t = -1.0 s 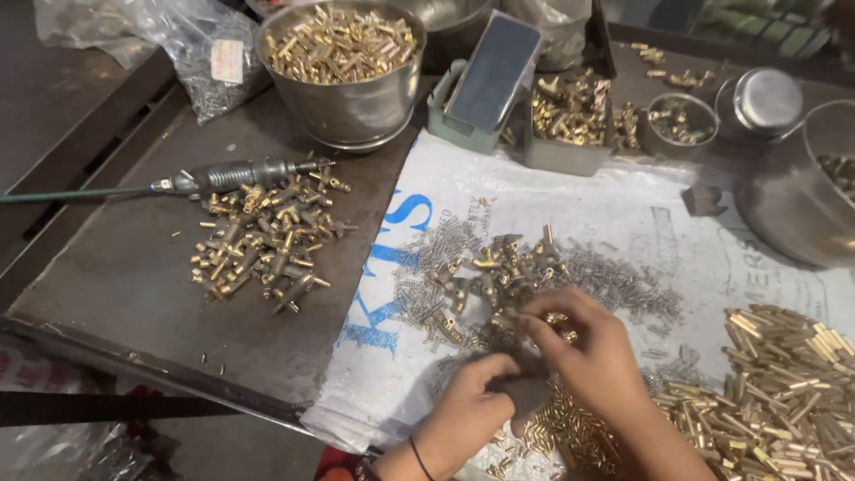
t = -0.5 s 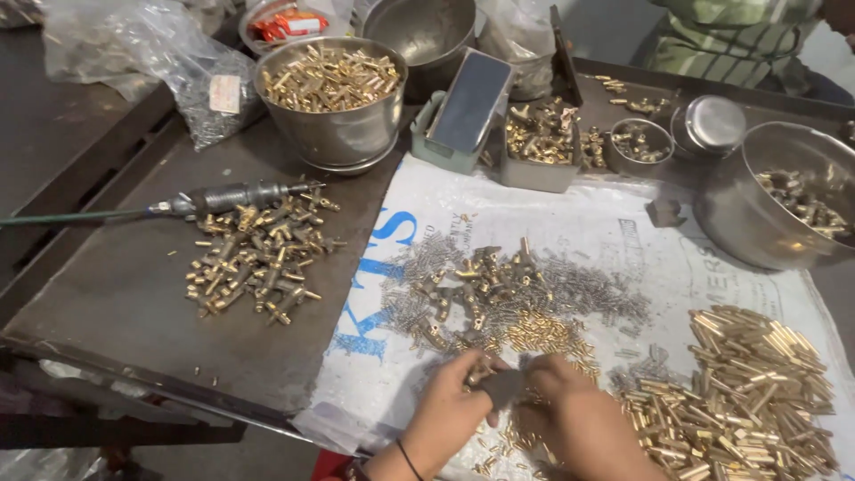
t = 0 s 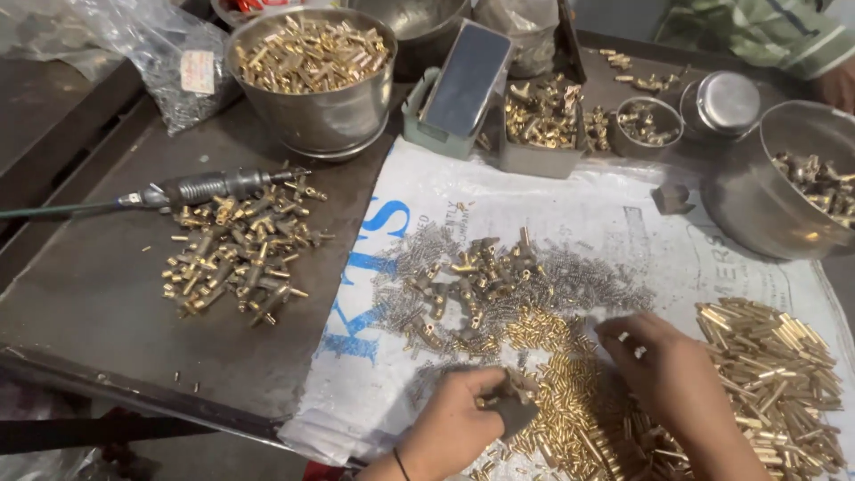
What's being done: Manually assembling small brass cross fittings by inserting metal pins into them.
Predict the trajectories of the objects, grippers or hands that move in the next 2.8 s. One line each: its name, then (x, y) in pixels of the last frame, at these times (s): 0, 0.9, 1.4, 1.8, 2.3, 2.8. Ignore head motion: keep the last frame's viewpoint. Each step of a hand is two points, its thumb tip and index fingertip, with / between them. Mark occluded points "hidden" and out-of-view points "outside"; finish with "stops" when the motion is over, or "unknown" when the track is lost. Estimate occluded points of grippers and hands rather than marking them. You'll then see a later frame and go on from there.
brass cross fitting: (513, 389) (501, 409) (510, 386) (514, 393) (520, 411) (514, 407)
left hand: (524, 410)/(534, 394) (514, 431)/(532, 404) (528, 410)/(543, 392) (529, 414)/(542, 402) (526, 433)/(530, 420) (526, 430)/(539, 417)
right hand: (603, 344)/(605, 332) (532, 421)/(530, 399) (692, 330)/(700, 313) (657, 338)/(649, 326) (550, 395)/(539, 393) (541, 396)/(534, 397)

